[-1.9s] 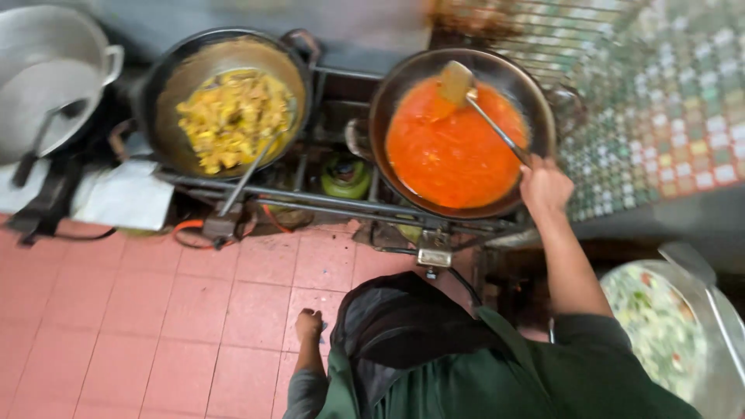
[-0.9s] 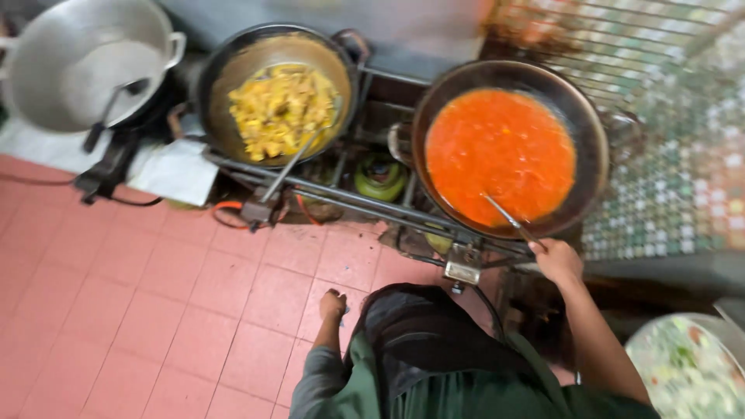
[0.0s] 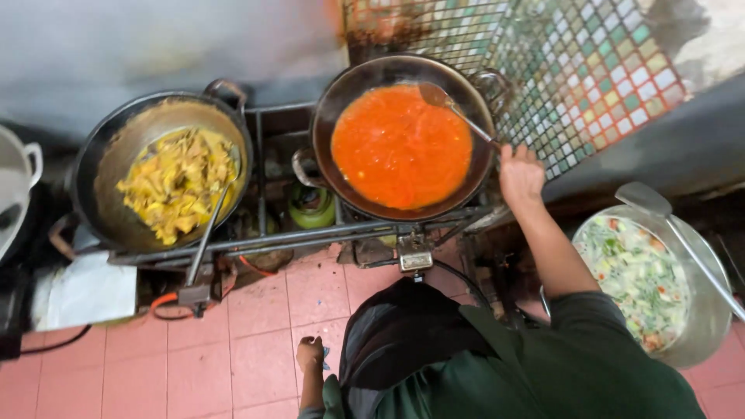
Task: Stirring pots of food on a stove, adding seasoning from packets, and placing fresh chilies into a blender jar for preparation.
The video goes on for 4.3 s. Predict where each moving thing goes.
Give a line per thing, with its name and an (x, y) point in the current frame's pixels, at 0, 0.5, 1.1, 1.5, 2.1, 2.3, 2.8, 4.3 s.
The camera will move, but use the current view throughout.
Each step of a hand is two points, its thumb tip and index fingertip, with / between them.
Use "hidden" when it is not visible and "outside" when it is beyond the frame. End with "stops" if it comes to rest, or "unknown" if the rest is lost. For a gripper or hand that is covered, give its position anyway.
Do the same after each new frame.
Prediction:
metal spatula with wooden handle: (466, 119) (445, 140) (406, 133) (491, 119) (451, 196) (415, 193) (421, 145) (499, 112)
small blue seasoning packet: (325, 356) (329, 368) (326, 361) (325, 357) (325, 359) (325, 365) (327, 372) hidden
left hand: (320, 335)/(312, 337) (323, 343)/(315, 347) (320, 338)/(312, 341) (321, 334)/(314, 337) (321, 336)/(314, 339) (319, 341)/(312, 343) (319, 349)/(312, 352) (327, 344)/(320, 346)
right hand: (509, 159)/(510, 156) (465, 160)/(467, 154) (449, 166)/(452, 161) (537, 148)/(538, 141) (485, 215)/(486, 216) (451, 213)/(451, 211) (473, 177)/(478, 165) (544, 105)/(546, 104)

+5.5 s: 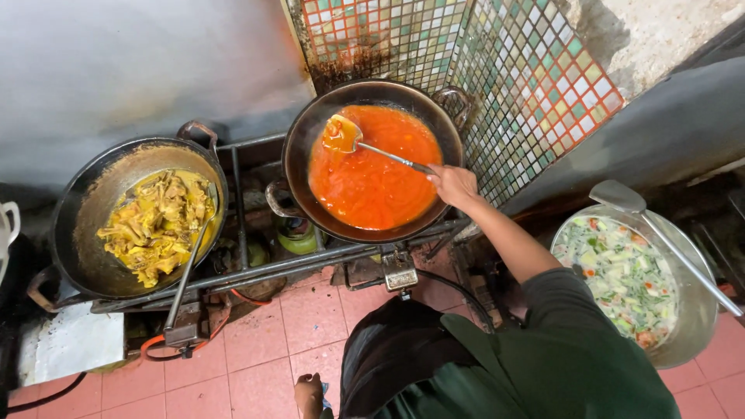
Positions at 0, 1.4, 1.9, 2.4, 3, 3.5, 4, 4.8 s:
metal spatula with wooden handle: (382, 152) (387, 176) (449, 144) (412, 207) (375, 176) (422, 132) (411, 164) (394, 158)
right hand: (430, 177)/(428, 166) (437, 199)/(437, 185) (474, 132)/(479, 134) (459, 184)/(468, 189) (395, 197)/(401, 202) (464, 171)/(466, 159) (431, 184)/(435, 178) (438, 188)/(443, 178)

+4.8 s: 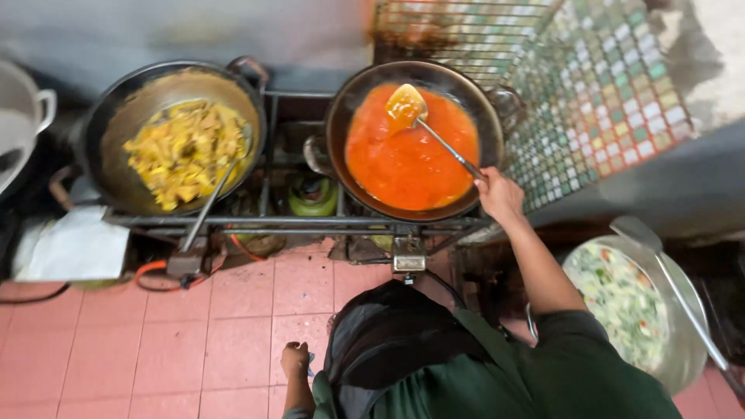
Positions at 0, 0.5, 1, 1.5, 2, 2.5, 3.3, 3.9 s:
metal spatula with wooden handle: (442, 142) (484, 170) (415, 178) (453, 139) (477, 181) (409, 171) (401, 157) (402, 152)
small blue seasoning packet: (310, 363) (309, 342) (304, 352) (305, 348) (310, 344) (306, 351) (305, 351) (304, 358)
left hand: (305, 340)/(297, 341) (308, 319)/(300, 320) (302, 330)/(294, 332) (305, 325)/(298, 328) (310, 320)/(301, 322) (304, 327)/(295, 329) (302, 327)/(293, 329) (299, 334)/(290, 337)
right hand: (478, 181)/(484, 173) (520, 209)/(523, 206) (444, 204)/(447, 197) (496, 174)/(498, 168) (512, 210)/(517, 204) (445, 202)/(448, 195) (466, 181)/(446, 165) (469, 182)/(448, 163)

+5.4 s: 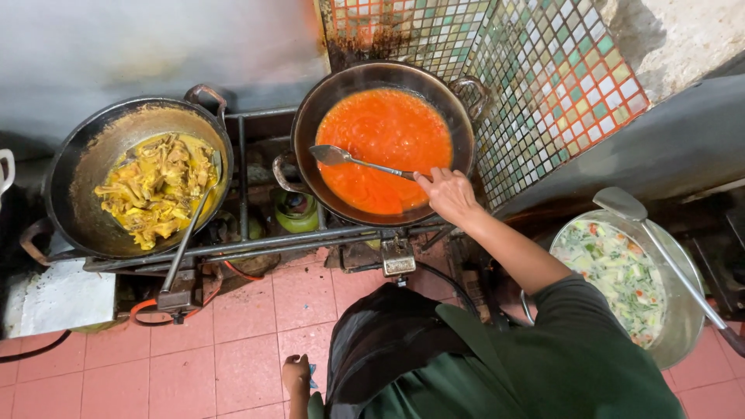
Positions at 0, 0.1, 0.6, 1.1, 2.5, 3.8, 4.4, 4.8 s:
metal spatula with wooden handle: (371, 166) (371, 167) (446, 118) (417, 160) (430, 197) (445, 173) (379, 172) (431, 154)
small blue seasoning packet: (312, 375) (314, 375) (315, 378) (318, 372) (312, 365) hidden (275, 378) (265, 379)
left hand: (306, 352)/(299, 356) (308, 352)/(300, 355) (311, 355)/(302, 357) (314, 348)/(305, 350) (309, 343)/(300, 345) (290, 361)/(283, 361) (272, 355)/(264, 356) (266, 356)/(258, 357)
right hand: (444, 188)/(419, 172) (439, 191)/(418, 174) (493, 158)/(485, 137) (436, 178)/(438, 167) (460, 213)/(457, 205) (468, 193)/(482, 194) (414, 207)/(429, 221) (470, 196)/(482, 196)

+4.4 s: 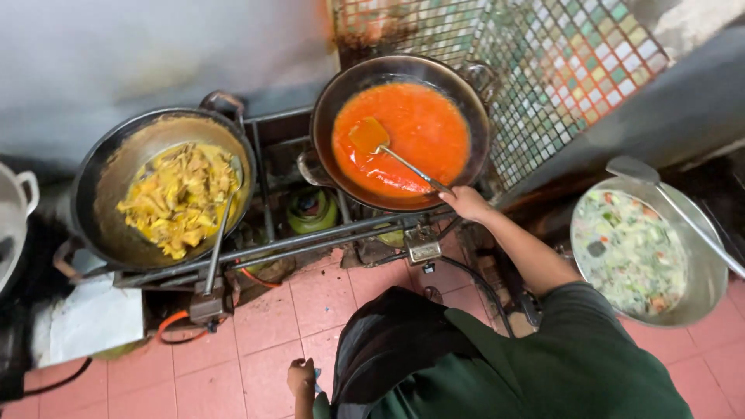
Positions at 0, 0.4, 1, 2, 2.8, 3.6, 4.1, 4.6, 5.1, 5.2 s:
metal spatula with wooden handle: (404, 163) (457, 139) (449, 202) (471, 100) (446, 82) (410, 159) (439, 143) (439, 165) (451, 178) (451, 178)
small blue seasoning packet: (317, 378) (306, 381) (316, 385) (354, 358) (367, 362) hidden hidden hidden (400, 305) (383, 312)
left hand: (311, 356)/(302, 358) (304, 357)/(296, 359) (313, 362)/(304, 364) (348, 336)/(338, 341) (358, 339)/(349, 346) (389, 296)/(384, 293) (429, 277)/(415, 275) (431, 271)/(417, 272) (381, 280)/(385, 286) (360, 291)/(371, 295)
right hand: (442, 193)/(457, 206) (500, 175)/(511, 174) (467, 221)/(482, 229) (523, 99)/(522, 94) (491, 86)/(493, 80) (451, 170)/(450, 167) (493, 169)/(495, 157) (492, 184)/(488, 175) (432, 219)/(429, 209) (403, 250)/(398, 242)

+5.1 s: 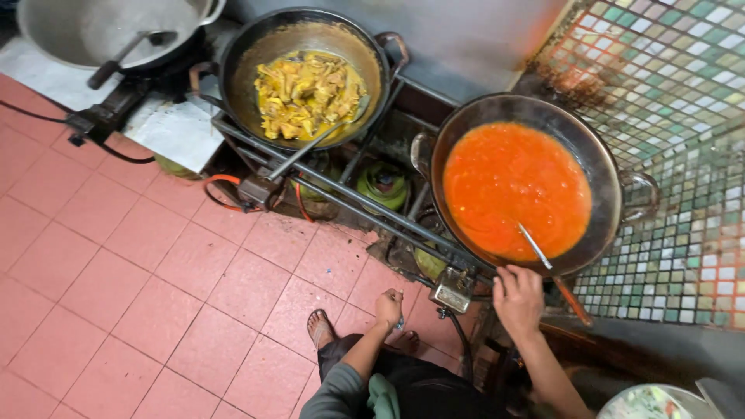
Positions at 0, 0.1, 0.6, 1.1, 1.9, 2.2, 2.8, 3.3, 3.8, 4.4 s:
small blue seasoning packet: (399, 322) (381, 316) (220, 304) (121, 269) outside outside outside outside outside outside
left hand: (401, 289)/(401, 297) (378, 283)/(384, 293) (201, 288)/(223, 284) (153, 336)/(140, 328) outside outside outside outside outside outside
right hand: (496, 279)/(502, 268) (448, 282)/(449, 271) (212, 317)/(190, 300) (123, 275)/(113, 268) outside outside outside outside outside outside

